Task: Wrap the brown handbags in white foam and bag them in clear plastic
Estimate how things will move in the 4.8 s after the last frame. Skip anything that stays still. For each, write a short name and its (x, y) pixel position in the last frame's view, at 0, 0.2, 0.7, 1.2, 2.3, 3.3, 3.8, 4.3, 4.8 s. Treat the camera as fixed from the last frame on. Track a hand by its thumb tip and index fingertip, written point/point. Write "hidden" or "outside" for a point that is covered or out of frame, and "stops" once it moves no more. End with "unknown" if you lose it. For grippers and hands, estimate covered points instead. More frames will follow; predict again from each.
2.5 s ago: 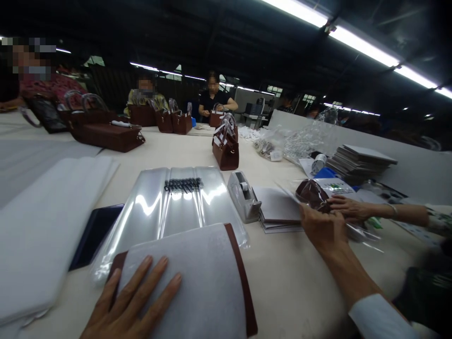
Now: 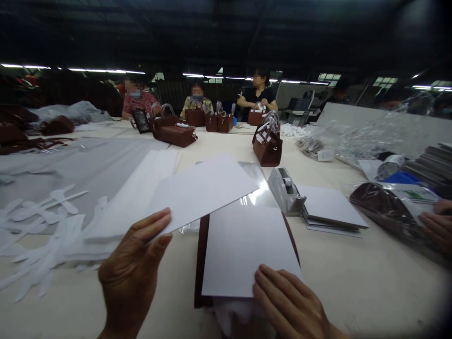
brown handbag wrapped in white foam: (244, 287) (244, 287) (244, 287) (244, 287) hidden (255, 260) (246, 260) (258, 261) (269, 259)
white cardboard sheet: (247, 250) (250, 258) (262, 266) (262, 266) hidden hidden hidden (241, 243) (242, 251)
white cardboard sheet with tan back: (203, 190) (233, 201) (255, 211) (368, 142) (295, 236) (276, 230) (276, 236) (277, 251) (280, 253)
white cardboard sheet: (203, 190) (234, 200) (241, 208) (329, 149) (327, 203) stops
left hand: (177, 237)/(177, 222) (199, 241)/(201, 226) (249, 253)/(247, 242) (349, 166)/(356, 154) unknown
right hand: (279, 314)/(254, 293) (279, 315)/(270, 289) (297, 254)/(284, 245) (429, 181)/(416, 165) (298, 257)/(292, 254) (285, 252)/(280, 242) (285, 253)/(282, 240) (284, 271)/(282, 254) (290, 268)/(283, 258)

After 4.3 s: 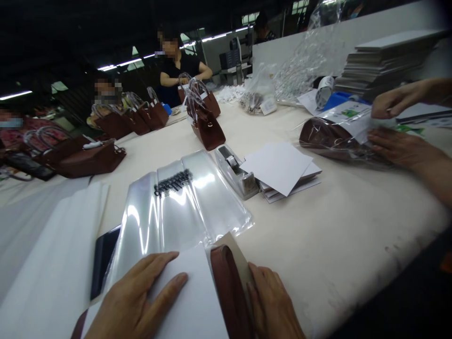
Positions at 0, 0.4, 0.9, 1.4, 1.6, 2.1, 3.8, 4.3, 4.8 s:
brown handbag wrapped in white foam: (215, 301) (220, 296) (220, 304) (197, 250) stops
white cardboard sheet: (180, 301) (183, 314) outside (165, 286) stops
clear plastic bag with black logo: (175, 207) (175, 207) (175, 207) (175, 207) (175, 207) (173, 218) (179, 191) (173, 177) (178, 176)
left hand: (176, 279)/(175, 254) (160, 291)/(154, 248) unknown
right hand: (251, 286)/(243, 265) (252, 290)/(245, 272) (225, 335)/(229, 266) (249, 228)/(242, 219) (212, 223)/(202, 212) (194, 224)/(193, 217) (166, 198)/(172, 199) unknown

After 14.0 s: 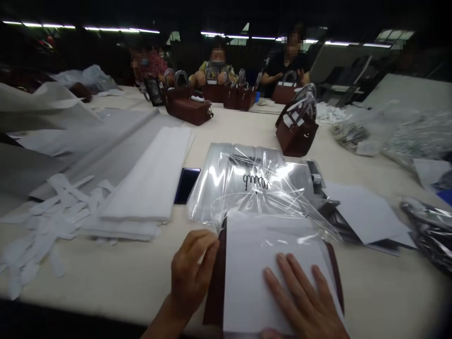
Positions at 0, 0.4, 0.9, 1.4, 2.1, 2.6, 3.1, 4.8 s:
brown handbag wrapped in white foam: (272, 287) (272, 287) (272, 287) (272, 287) (272, 287) (272, 287) (272, 306) (271, 291)
white cardboard sheet: (275, 273) (276, 280) (281, 278) (278, 270) (277, 267) (284, 270) (278, 269) (275, 246)
clear plastic bag with black logo: (258, 198) (257, 200) (257, 198) (259, 198) (261, 205) (270, 219) (263, 218) (259, 211)
left hand: (214, 251)/(219, 247) (216, 274)/(212, 251) (249, 277)/(239, 237) (248, 277)/(241, 242) (249, 277)/(245, 247) (244, 276)/(233, 242) (220, 277)/(210, 242) (207, 252)/(209, 256)
right hand: (266, 325)/(267, 276) (337, 285)/(340, 263) (305, 244)/(305, 222) (328, 254)/(322, 249) (352, 266)/(356, 258) (346, 327)/(344, 314) (347, 324)/(349, 312) (341, 277)/(336, 271)

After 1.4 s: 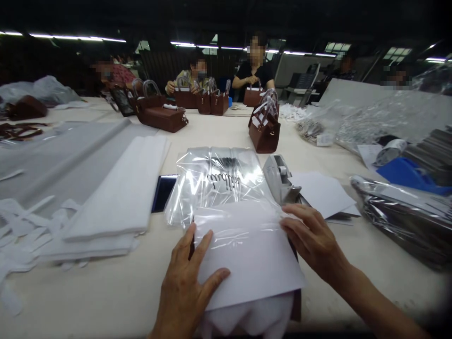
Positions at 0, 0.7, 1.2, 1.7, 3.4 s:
white cardboard sheet: (246, 252) (245, 251) (250, 251) (247, 252) (244, 233)
clear plastic bag with black logo: (226, 193) (230, 199) (240, 210) (233, 210) (229, 205)
left hand: (220, 266)/(212, 234) (221, 265)/(216, 238) (217, 264)/(203, 236) (195, 271)/(184, 241) (181, 250)/(185, 255)
right hand: (285, 231)/(280, 227) (306, 237)/(310, 231) (307, 289)/(306, 280) (305, 286)/(303, 275) (297, 247)/(296, 244)

